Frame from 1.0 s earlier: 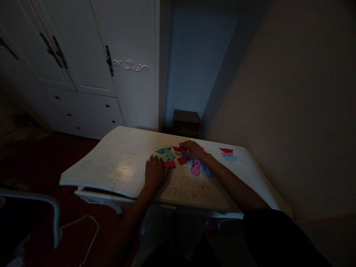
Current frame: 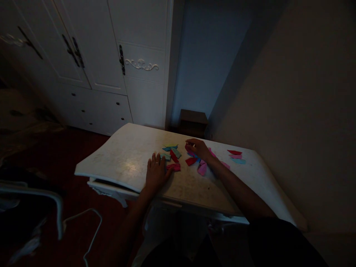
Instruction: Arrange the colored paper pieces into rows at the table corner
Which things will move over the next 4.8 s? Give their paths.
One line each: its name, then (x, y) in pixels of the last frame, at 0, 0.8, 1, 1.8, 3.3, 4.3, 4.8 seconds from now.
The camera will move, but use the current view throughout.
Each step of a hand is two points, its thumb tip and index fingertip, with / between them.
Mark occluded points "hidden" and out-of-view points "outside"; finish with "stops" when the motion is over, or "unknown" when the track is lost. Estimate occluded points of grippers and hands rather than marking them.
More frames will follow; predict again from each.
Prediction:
magenta paper boat: (174, 167) (174, 167) (174, 167) (174, 167) hidden (175, 168) (166, 169)
pale teal paper boat: (239, 161) hidden hidden hidden (200, 155) (199, 165) (199, 165)
red paper boat: (235, 153) (236, 152) hidden hidden (233, 161) (233, 161) hidden
red paper boat: (191, 161) (191, 161) (191, 161) (191, 161) (183, 161) stops
left hand: (171, 168)/(164, 157) (172, 168)/(163, 155) (173, 167)/(164, 155) (172, 166)/(163, 155) (182, 163)/(179, 151) (170, 165)/(169, 159) (177, 163)/(169, 153)
right hand: (187, 146)/(185, 143) (239, 149)/(237, 147) unknown

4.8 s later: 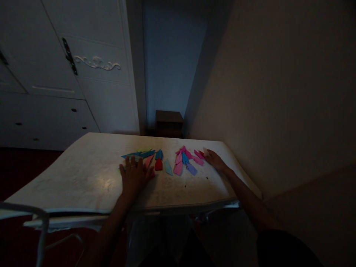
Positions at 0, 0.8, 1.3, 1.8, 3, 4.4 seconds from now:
magenta paper boat: (136, 178) (113, 182) stops
red paper boat: (159, 165) (151, 167) (129, 171) (129, 171) (129, 171) hidden
purple paper boat: (191, 169) hidden hidden hidden hidden (148, 165)
left hand: (151, 169)/(141, 160) (147, 173)/(139, 162) (120, 172)/(106, 165) unknown

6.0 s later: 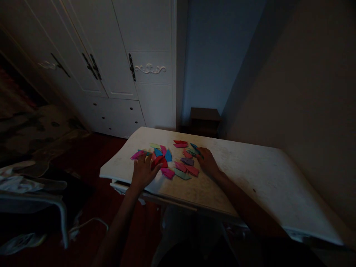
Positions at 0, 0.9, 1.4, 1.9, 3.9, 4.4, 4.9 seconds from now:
right hand: (196, 155)/(194, 149) (180, 150)/(179, 148) (177, 155)/(177, 152) (177, 152)/(179, 153) (164, 150)/(161, 147) (161, 151)/(162, 147) unknown

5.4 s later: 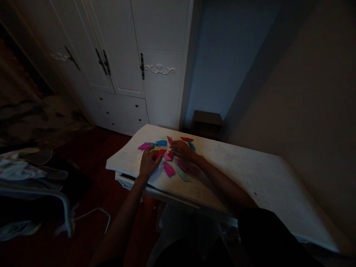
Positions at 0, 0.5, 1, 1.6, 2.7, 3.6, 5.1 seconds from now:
light blue paper boat: hidden (200, 162) (200, 159) (206, 164) stops
dark red paper boat: (159, 154) (146, 155) stops
left hand: (161, 154)/(159, 152) (148, 154)/(144, 150) (174, 166)/(174, 155) (178, 161)/(174, 154) (250, 207)/(250, 201) (270, 229)/(272, 230) (221, 182)/(217, 187)
right hand: (172, 152)/(170, 149) (201, 167)/(197, 161) (198, 175)/(194, 166) (206, 179)/(203, 169) (214, 183)/(211, 183) (221, 190)/(215, 184) (213, 168)/(211, 160)

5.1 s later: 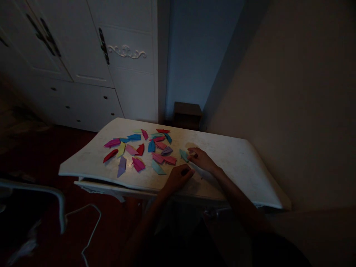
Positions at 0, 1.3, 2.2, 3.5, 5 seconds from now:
light blue paper boat: (184, 155) (232, 141) (247, 142) stops
left hand: (194, 170)/(191, 176) (193, 168)/(188, 174) (207, 168)/(201, 172) (215, 170)/(213, 174) (143, 144)/(144, 147)
right hand: (188, 158)/(187, 151) (233, 143)/(234, 143) (249, 144)/(248, 141) (238, 145)/(239, 140) (207, 159)/(209, 166)

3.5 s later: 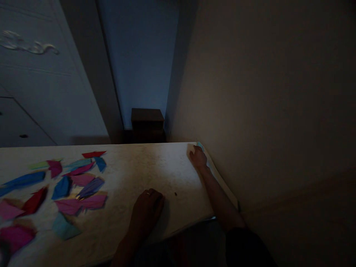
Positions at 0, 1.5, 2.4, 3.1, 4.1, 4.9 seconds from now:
blue paper boat: (62, 188) (62, 188) (59, 188) (144, 146) (195, 147) (196, 148)
left hand: (162, 197)/(162, 201) (24, 200)/(36, 201) (54, 185)/(62, 174) (143, 145)/(144, 145) (192, 144)/(193, 144) (180, 155)/(181, 153)
right hand: (191, 152)/(192, 146) (153, 183)/(160, 189) (152, 186)/(162, 192) (155, 183)/(159, 189) (152, 189)/(155, 190) (154, 184)/(157, 189)

